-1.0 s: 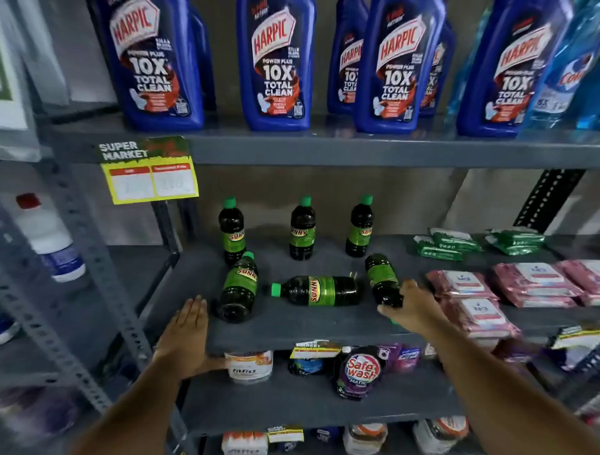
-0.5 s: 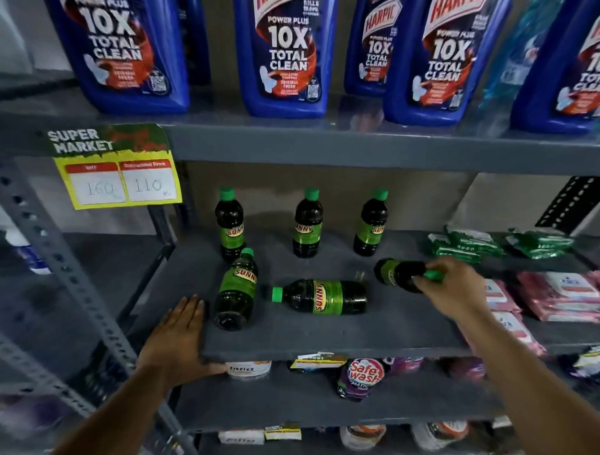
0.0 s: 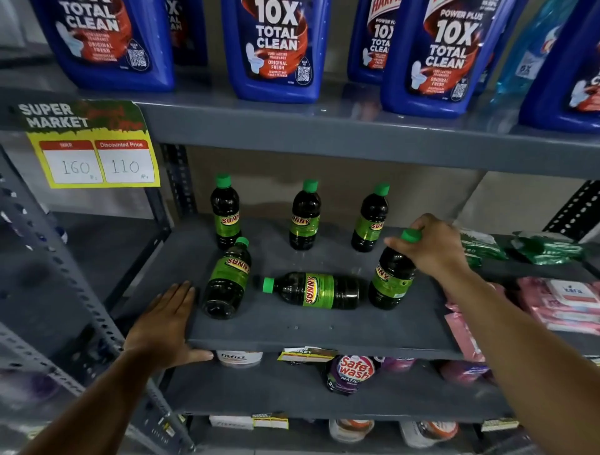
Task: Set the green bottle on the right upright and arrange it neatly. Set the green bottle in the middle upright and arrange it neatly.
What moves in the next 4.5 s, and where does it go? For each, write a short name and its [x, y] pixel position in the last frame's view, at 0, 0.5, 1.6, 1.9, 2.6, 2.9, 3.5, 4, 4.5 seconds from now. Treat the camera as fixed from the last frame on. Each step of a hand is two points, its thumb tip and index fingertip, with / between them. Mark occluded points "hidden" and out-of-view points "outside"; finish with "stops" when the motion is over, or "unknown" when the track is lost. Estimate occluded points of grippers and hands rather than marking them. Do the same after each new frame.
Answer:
dark Sunny bottle with green cap: [395, 272] [393, 271] [390, 265] stops
dark Sunny bottle with green cap: [316, 290] [316, 290] [316, 290] [316, 290] [307, 288] [293, 251] [312, 250] stops
left hand: [213, 355]/[190, 290] [215, 350]/[192, 282] [217, 351]/[193, 283] [217, 351]/[191, 285] [214, 349]/[193, 281] [214, 348]/[193, 280] [215, 347]/[193, 281] [215, 348]/[194, 281] [212, 347]/[185, 274]
right hand: [388, 238]/[411, 232] [374, 271]/[407, 250] [367, 285]/[402, 262] [367, 286]/[395, 265] [311, 306]/[306, 262] [293, 275]/[307, 245] [289, 268]/[323, 248] [294, 279]/[325, 250] [211, 283]/[247, 262]

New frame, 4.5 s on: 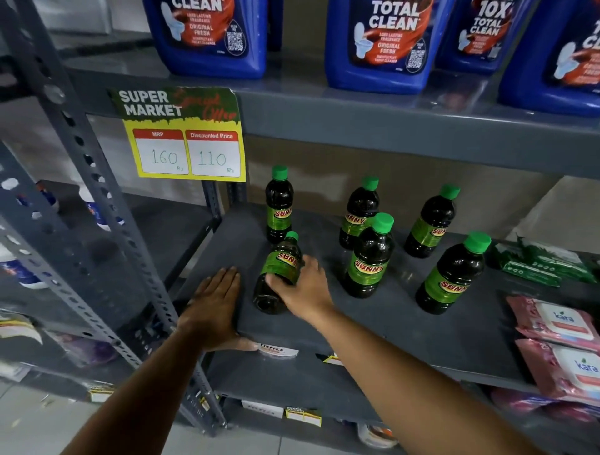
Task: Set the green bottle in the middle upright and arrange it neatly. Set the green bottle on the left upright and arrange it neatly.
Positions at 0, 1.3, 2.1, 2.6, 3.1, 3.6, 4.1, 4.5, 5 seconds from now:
dark Sunny bottle with green cap: [453, 274] [453, 274] [453, 274] [453, 274] [453, 274] [453, 274] [453, 274] [453, 274] [453, 295]
dark Sunny bottle with green cap: [368, 257] [368, 257] [368, 257] [368, 257] [368, 257] [367, 263] [366, 296] stops
dark Sunny bottle with green cap: [279, 272] [274, 243] [271, 248] [257, 291] [254, 287] stops
right hand: [265, 278]/[299, 259] [264, 276]/[282, 255] [266, 282]/[280, 252] [256, 324]/[267, 285] [304, 293]/[356, 278] [343, 284]/[372, 263] [335, 326]/[367, 293] [425, 286]/[486, 281] [421, 319]/[452, 306]

